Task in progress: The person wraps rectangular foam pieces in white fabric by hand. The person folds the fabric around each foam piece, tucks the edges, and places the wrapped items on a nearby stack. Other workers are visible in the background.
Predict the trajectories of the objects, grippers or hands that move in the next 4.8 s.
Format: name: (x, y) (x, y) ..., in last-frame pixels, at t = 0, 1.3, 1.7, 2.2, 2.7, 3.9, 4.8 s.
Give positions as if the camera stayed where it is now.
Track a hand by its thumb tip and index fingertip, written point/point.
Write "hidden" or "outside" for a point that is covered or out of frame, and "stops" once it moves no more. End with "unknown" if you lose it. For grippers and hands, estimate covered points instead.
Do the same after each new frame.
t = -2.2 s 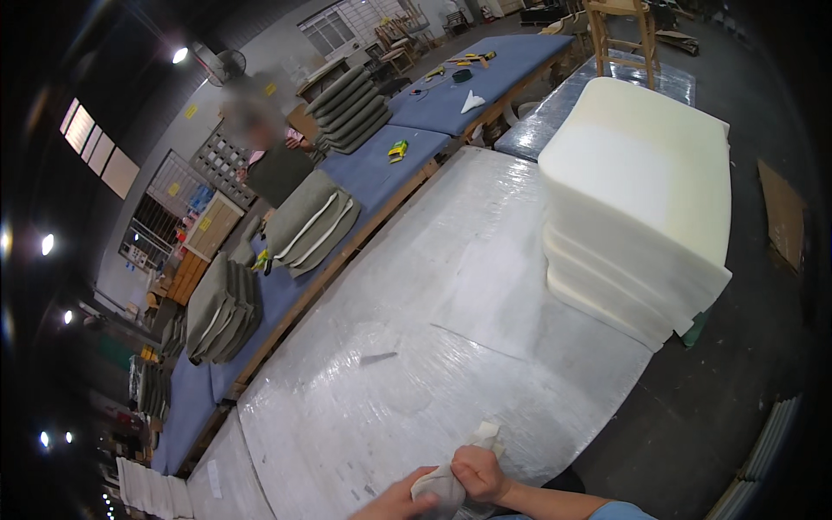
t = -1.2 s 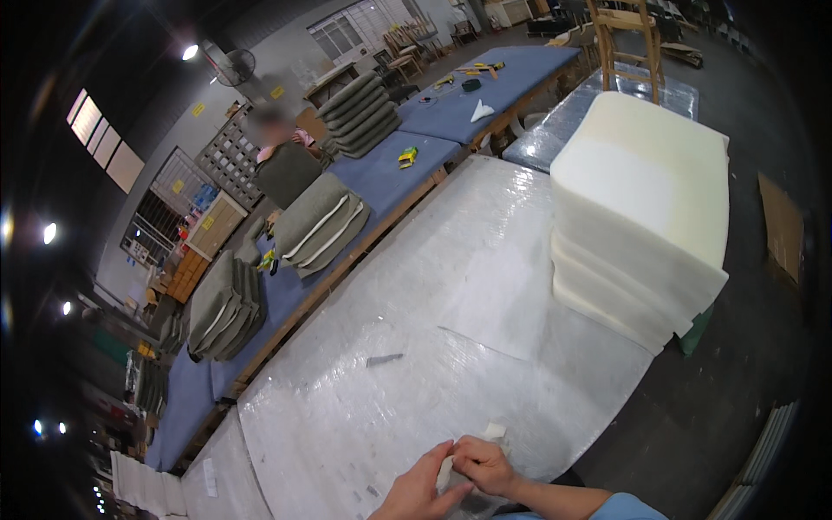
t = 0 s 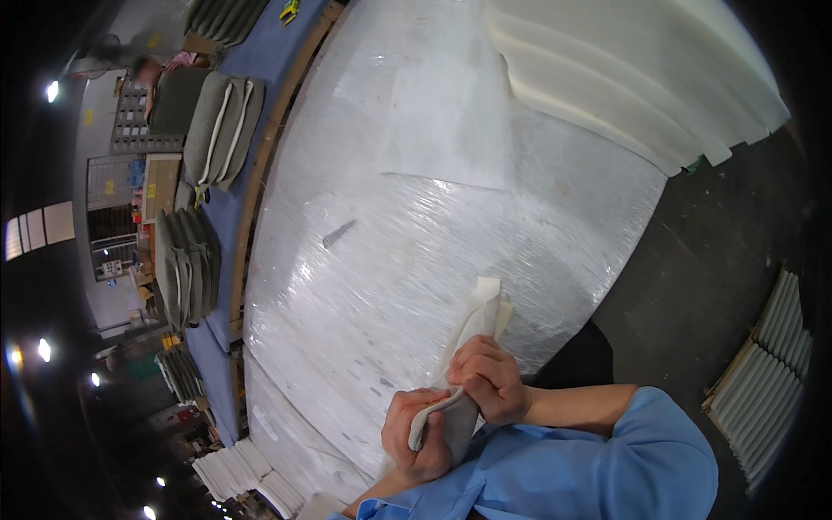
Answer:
foam cushion in off-white fabric cover: (458, 396) (446, 395) (440, 391) (451, 395) (490, 410) (506, 429) (512, 404)
left hand: (438, 410)/(442, 401) (410, 319)/(442, 289) (404, 310)/(428, 287) (458, 310)/(456, 309) (501, 321)/(493, 320) (557, 331)/(546, 331) (582, 295)/(577, 290)
right hand: (459, 385)/(462, 385) (466, 387)/(451, 308) (486, 316)/(457, 276) (493, 299)/(495, 296) (541, 339)/(546, 336) (566, 348)/(560, 351) (585, 321)/(573, 331)

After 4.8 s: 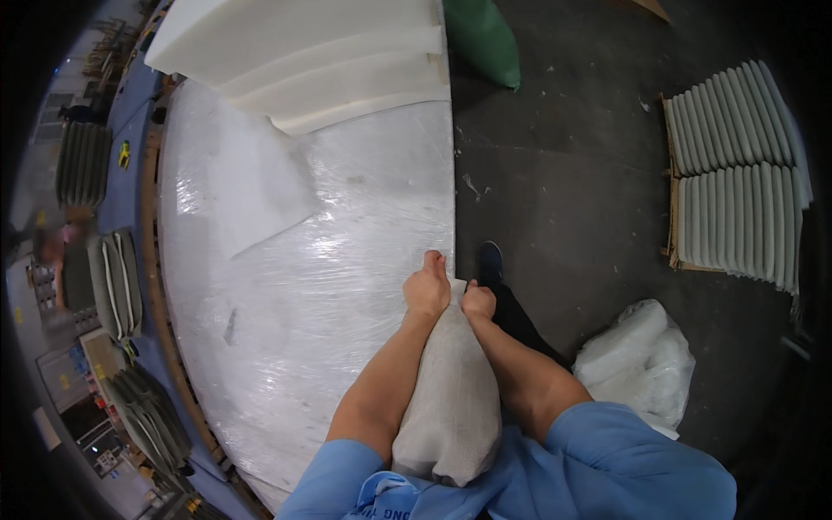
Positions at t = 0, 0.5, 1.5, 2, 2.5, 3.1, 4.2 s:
foam cushion in off-white fabric cover: (450, 390) (432, 391) (425, 388) (474, 362) (472, 344) (411, 389) (387, 402)
left hand: (441, 256)/(437, 255) (435, 256)/(429, 253) (410, 302)/(402, 312) (422, 297)/(415, 302) (422, 309)/(418, 321) (371, 441)/(381, 427) (435, 492)/(418, 470)
right hand: (472, 276)/(471, 292) (463, 276)/(458, 288) (479, 282)/(463, 300) (492, 275)/(486, 289) (500, 262)/(492, 272) (465, 251)/(455, 262) (219, 273)/(253, 283)

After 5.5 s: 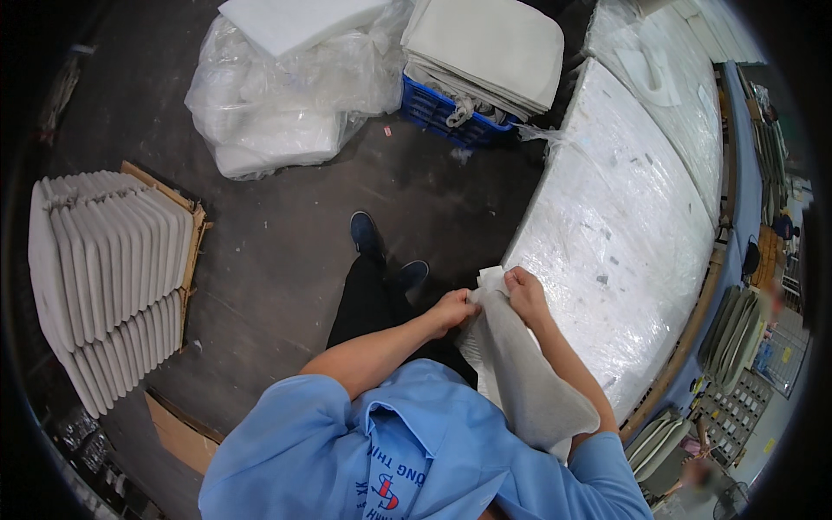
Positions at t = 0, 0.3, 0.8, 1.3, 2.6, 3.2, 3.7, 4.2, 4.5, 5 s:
foam cushion in off-white fabric cover: (526, 374) (506, 376) (508, 383) (488, 375) (472, 393) (421, 361) (422, 338) (423, 335) (432, 327) (477, 434)
left hand: (481, 311)/(482, 303) (454, 308)/(455, 307) (450, 292)/(454, 295) (435, 270)/(443, 286) (449, 274)/(450, 289) (452, 263)/(452, 281) (452, 258)/(445, 273) (452, 253)/(443, 263) (493, 253)/(489, 256) (507, 409)/(524, 382)
right hand: (506, 274)/(502, 279) (470, 282)/(465, 292) (453, 279)/(467, 295) (451, 266)/(464, 283) (485, 273)/(487, 293) (483, 264)/(479, 275) (485, 263)/(479, 275) (484, 261)/(476, 273) (478, 260)/(476, 270) (518, 362)/(496, 357)

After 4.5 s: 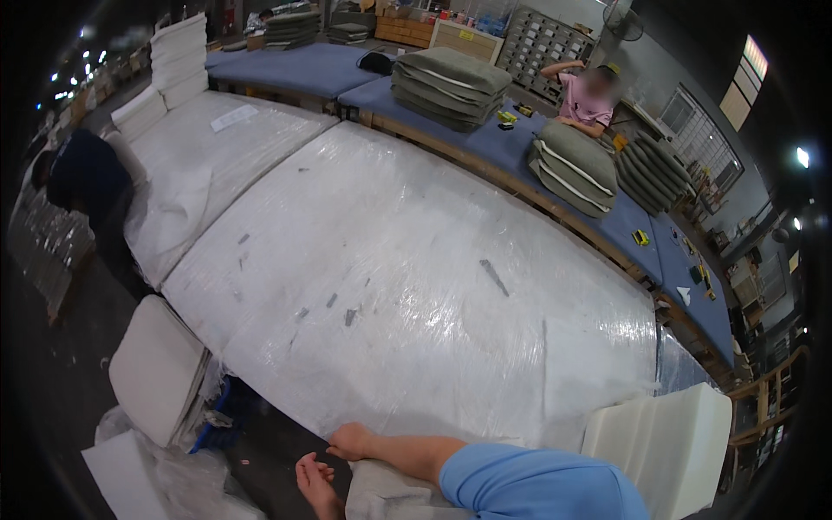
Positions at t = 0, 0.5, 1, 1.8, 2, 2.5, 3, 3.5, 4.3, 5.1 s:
foam cushion in off-white fabric cover: (390, 494) (470, 507) (483, 495) (476, 491) (479, 487) (487, 483) (480, 471) (485, 473) (510, 504) (497, 515)
left hand: (305, 457)/(311, 455) outside/(385, 495) (361, 447)/(371, 455) (373, 440)/(368, 438) (363, 436)/(367, 438) (375, 445)/(377, 442) (355, 425)/(367, 436) (350, 425)/(358, 445) (416, 455)/(416, 457) (395, 478)/(397, 458)
right hand: (326, 451)/(340, 448) (394, 467)/(401, 469) (440, 492)/(437, 454) (511, 472)/(510, 457) (534, 469)/(532, 457) (587, 458)/(583, 440) (595, 432)/(589, 424) (598, 433)/(597, 426) (453, 481)/(456, 465) (432, 505)/(434, 492)

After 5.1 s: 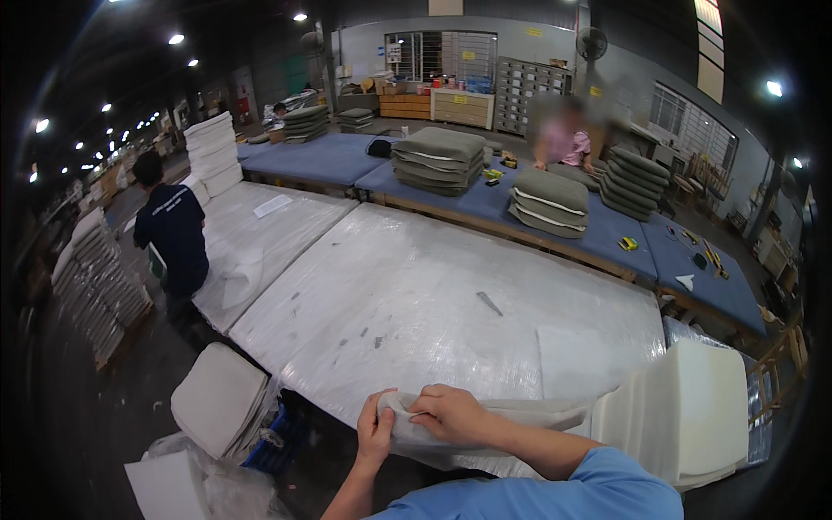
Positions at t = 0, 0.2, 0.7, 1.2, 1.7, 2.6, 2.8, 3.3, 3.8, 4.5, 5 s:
foam cushion in off-white fabric cover: (471, 445) (467, 445) (455, 417) (463, 410) (455, 413) (476, 458) (475, 450) (476, 437) (472, 442) (466, 459) (461, 476)
left hand: (392, 407)/(395, 398) (386, 395)/(389, 389) (392, 379)/(397, 380) (385, 368)/(392, 375) (377, 380)/(386, 380) (415, 467)/(419, 461) (422, 461)/(419, 456) (421, 458)/(422, 458) (424, 469)/(427, 463) (406, 460)/(423, 445) (404, 460)/(420, 448)
right hand: (414, 422)/(416, 415) (414, 422)/(418, 412) (516, 394)/(517, 389) (563, 395)/(563, 384) (549, 398)/(551, 383) (440, 410)/(437, 407) (427, 427)/(431, 419) (418, 418)/(423, 417) (408, 430)/(417, 432) (399, 434)/(419, 436) (397, 437)/(415, 441)

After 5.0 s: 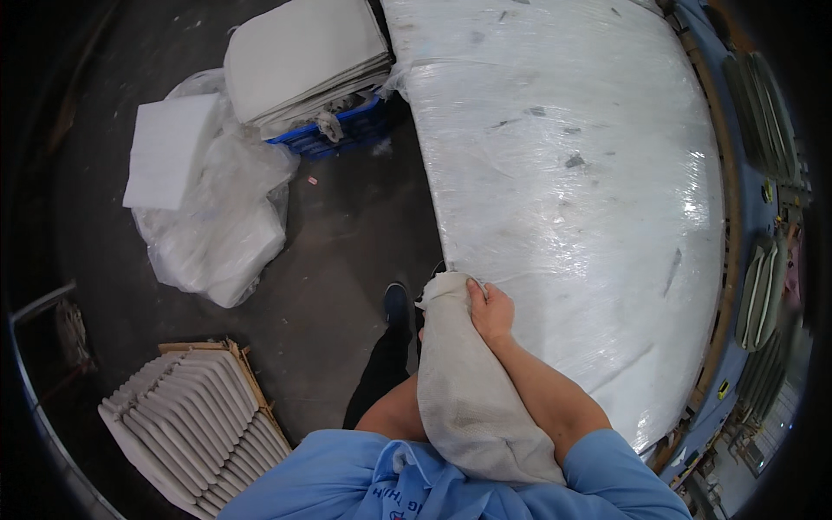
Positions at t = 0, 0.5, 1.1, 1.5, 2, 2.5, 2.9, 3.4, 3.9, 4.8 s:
foam cushion in off-white fabric cover: (468, 387) (495, 372) (487, 385) (459, 405) (457, 409) (442, 397) (477, 420) (497, 389) (513, 305) (494, 280)
left hand: (446, 304)/(473, 304) (413, 293)/(430, 290) (419, 293)/(421, 284) (444, 316)/(440, 293) (435, 298)/(437, 291) (428, 287)/(422, 265) (426, 333)/(432, 316) (573, 238)/(561, 266) (633, 172)/(602, 192) (490, 343)/(491, 345)
right hand: (470, 280)/(478, 299) (444, 277)/(455, 284) (456, 305)/(469, 303) (492, 325)/(496, 321) (516, 354)/(524, 355) (524, 345)/(527, 339) (556, 411)/(545, 405) (529, 420)/(512, 406) (494, 398)/(488, 373) (461, 337)/(456, 331)

